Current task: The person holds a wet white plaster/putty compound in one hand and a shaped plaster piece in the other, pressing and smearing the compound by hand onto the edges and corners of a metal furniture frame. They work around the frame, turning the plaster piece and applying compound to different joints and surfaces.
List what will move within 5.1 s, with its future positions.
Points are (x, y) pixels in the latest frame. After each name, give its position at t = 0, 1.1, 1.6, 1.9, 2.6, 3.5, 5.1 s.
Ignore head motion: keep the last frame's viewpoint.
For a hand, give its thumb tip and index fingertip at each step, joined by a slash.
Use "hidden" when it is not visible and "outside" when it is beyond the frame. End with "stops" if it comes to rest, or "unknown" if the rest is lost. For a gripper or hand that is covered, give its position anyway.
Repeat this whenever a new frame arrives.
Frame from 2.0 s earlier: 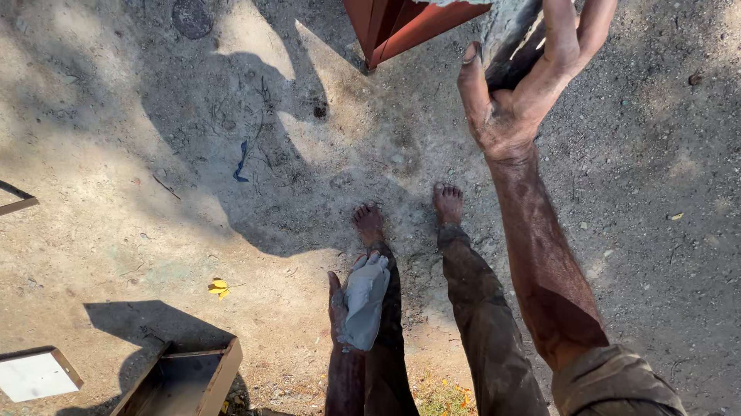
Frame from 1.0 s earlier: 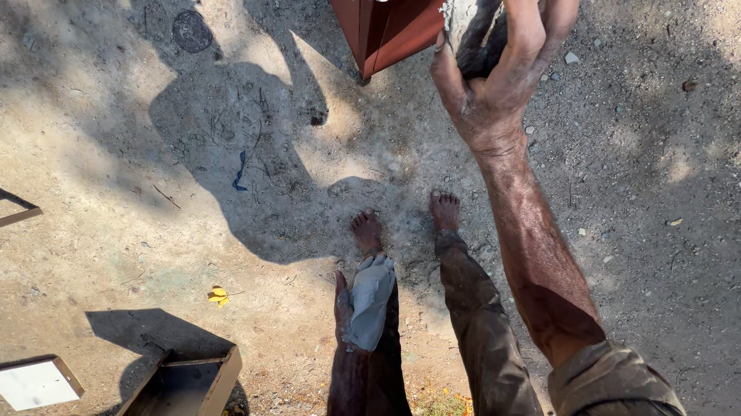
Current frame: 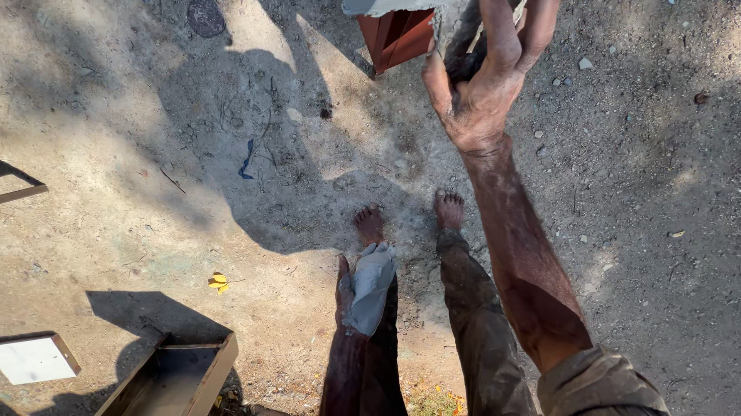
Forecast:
putty-coated wide scraper: (454, 21) (509, 18) (493, 26) (558, 115) (575, 136) (321, 210) outside
lump of white putty: (370, 289) (376, 282) (375, 273) (371, 222) (378, 211) (326, 311) (514, 243)
left hand: (340, 257)/(374, 242) (342, 251)/(379, 237) (338, 244)/(376, 226) (323, 200)/(372, 164) (295, 207)/(364, 134) (257, 317)/(310, 255) (482, 199)/(521, 191)
right hand: (433, 51)/(490, 5) (487, 67)/(555, 9) (469, 68)/(515, 6) (549, 175)/(560, 107) (585, 214)/(599, 135) (441, 273)/(372, 221) outside

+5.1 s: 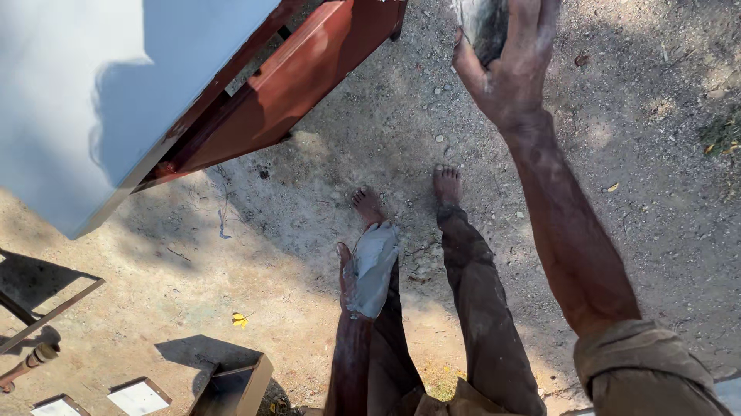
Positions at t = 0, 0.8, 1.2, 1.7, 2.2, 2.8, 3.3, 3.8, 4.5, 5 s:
putty-coated wide scraper: (482, 23) outside outside outside outside outside outside outside (500, 124) (450, 186)
lump of white putty: (373, 270) (376, 256) (382, 250) (383, 247) (380, 243) (381, 238) (375, 238) (377, 236) (356, 178) (365, 173)
left hand: (338, 244)/(375, 225) (341, 232)/(374, 212) (346, 229)/(381, 208) (345, 227)/(378, 206) (344, 222)/(378, 201) (345, 217)/(381, 196) (337, 218)/(374, 196) (339, 215)/(375, 193) (286, 171)/(356, 119) (284, 174)/(341, 116)
right hand: (472, 41)/outside (431, 7)/outside (406, 47)/outside (412, 46)/(443, 3) (419, 24)/outside (433, 27)/outside (441, 40)/outside (425, 25)/outside (543, 168)/(482, 136) (473, 234)/(460, 175)

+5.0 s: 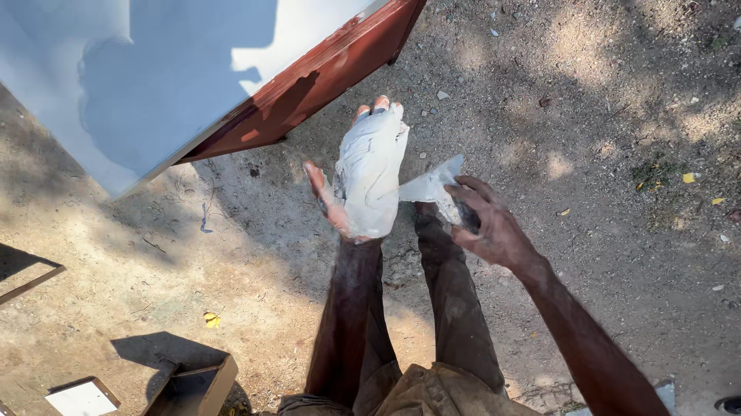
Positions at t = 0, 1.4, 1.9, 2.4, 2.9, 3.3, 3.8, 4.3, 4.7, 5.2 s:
putty-coated wide scraper: (438, 191) (526, 111) (556, 251) outside outside outside outside outside outside outside
lump of white putty: (373, 171) (307, 240) (507, 266) outside outside outside outside outside (659, 10) outside
left hand: (306, 165)/(358, 123) (252, 208)/(316, 182) (388, 171)/(597, 187) outside outside unknown
right hand: (453, 232)/(447, 183) (529, 135)/(529, 98) (606, 261)/(535, 231) outside outside unknown

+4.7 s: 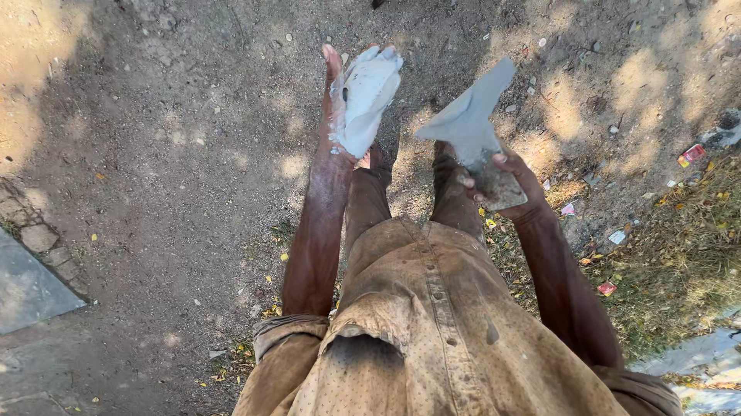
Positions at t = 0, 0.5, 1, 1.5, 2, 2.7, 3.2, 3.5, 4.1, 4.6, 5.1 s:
putty-coated wide scraper: (475, 129) (461, 8) outside outside outside outside outside outside outside outside outside
lump of white putty: (368, 98) (400, 176) (398, 190) (395, 188) (401, 183) (404, 180) (407, 174) (407, 173) (406, 169) (405, 167) (406, 162)
left hand: (330, 61)/(372, 53) (370, 160)/(397, 145) (371, 173)/(396, 163) (369, 171)/(393, 161) (377, 166)/(401, 157) (380, 163)/(403, 153) (383, 158)/(406, 148) (383, 156)/(405, 148) (382, 151)/(406, 142) (381, 149)/(405, 140) (383, 143)/(406, 135)
right hand: (497, 152)/(469, 140) (455, 44)/(481, 4) (425, 12)/outside (438, 15)/outside outside outside (435, 3)/outside (417, 6)/outside outside (440, 11)/outside outside

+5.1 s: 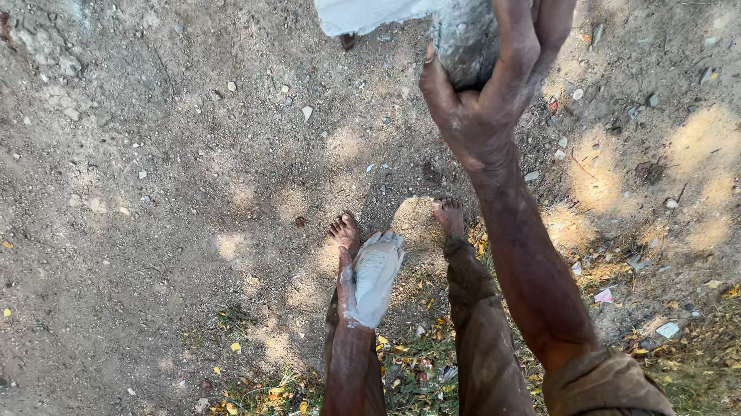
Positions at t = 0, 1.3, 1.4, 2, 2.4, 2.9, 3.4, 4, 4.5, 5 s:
putty-coated wide scraper: (457, 21) (516, 168) (548, 106) (429, 82) (461, 293) outside outside outside outside outside
lump of white putty: (375, 277) (379, 226) (376, 231) (369, 315) (338, 317) (718, 355) outside outside outside outside
left hand: (340, 250)/(378, 233) (300, 242)/(356, 172) (303, 241)/(355, 176) (323, 306)/(352, 268) (258, 317)/(315, 250) (710, 299)/outside unknown
right hand: (438, 50)/(507, 5) (534, 227)/(528, 169) (556, 170)/(575, 101) (507, 119)/(456, 76) (543, 344)/(449, 320) outside outside outside outside outside

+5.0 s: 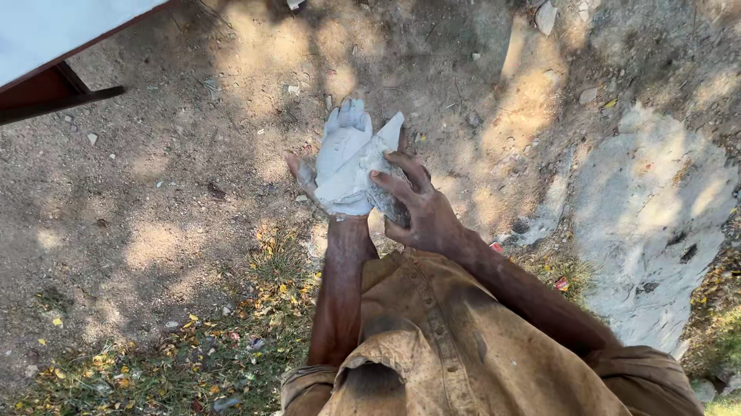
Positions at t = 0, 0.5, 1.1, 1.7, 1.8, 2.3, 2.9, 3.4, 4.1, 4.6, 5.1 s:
putty-coated wide scraper: (376, 171) (424, 190) (408, 141) (420, 147) (428, 144) (366, 136) (381, 55) (375, 58) (381, 12) outside outside
lump of white putty: (343, 162) (332, 207) (369, 133) (412, 123) (423, 119) (352, 147) (319, 105) (334, 53) (316, 58) (318, 81) (321, 84)
left hand: (284, 158)/(337, 108) (276, 164)/(365, 151) (333, 111)/(371, 96) (312, 94)/(349, 61) (322, 95)/(363, 65) (310, 139)/(351, 103) (285, 103)/(307, 70) (302, 42)/(330, 23) (287, 41)/(316, 26) (289, 67)/(314, 53) (293, 70)/(316, 58)
right hand: (388, 221)/(376, 173) (448, 195)/(409, 186) (426, 151)/(397, 134) (463, 143)/(402, 154) (465, 139)/(403, 150) (393, 173)/(374, 132) (399, 83)/(379, 70) (387, 83)/(382, 53) (382, 49)/(386, 5) outside outside

